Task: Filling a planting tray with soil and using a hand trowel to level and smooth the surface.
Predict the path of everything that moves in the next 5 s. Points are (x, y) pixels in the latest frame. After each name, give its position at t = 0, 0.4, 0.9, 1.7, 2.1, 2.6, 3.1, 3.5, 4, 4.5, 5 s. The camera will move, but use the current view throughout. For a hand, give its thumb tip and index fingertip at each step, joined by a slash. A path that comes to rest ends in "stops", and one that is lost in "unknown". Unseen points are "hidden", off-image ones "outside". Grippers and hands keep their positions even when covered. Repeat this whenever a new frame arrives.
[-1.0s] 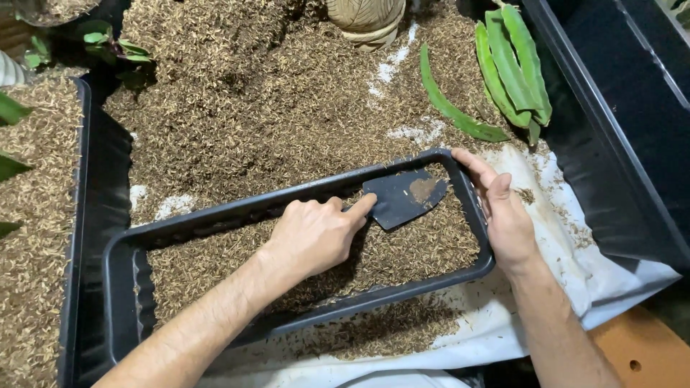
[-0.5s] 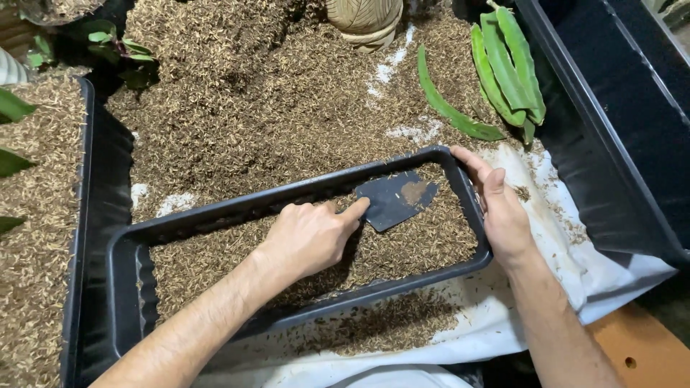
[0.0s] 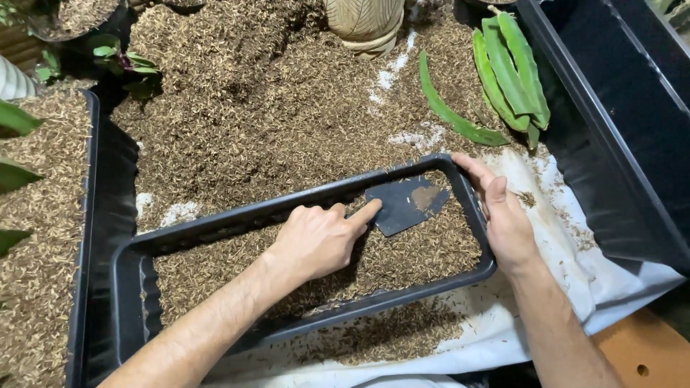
black hand trowel: (394, 207) (387, 209) (376, 224) (383, 230) (398, 244) (397, 243) (395, 253) (408, 259) (387, 267) (411, 259) (390, 265)
left hand: (359, 228)/(379, 198) (354, 231)/(375, 202) (341, 249)/(360, 219) (346, 254)/(366, 228) (362, 264)/(383, 237) (359, 265)/(379, 239) (353, 277)/(376, 250) (366, 277)/(389, 254) (345, 283)/(369, 259) (363, 272)/(393, 253) (346, 279)/(373, 257)

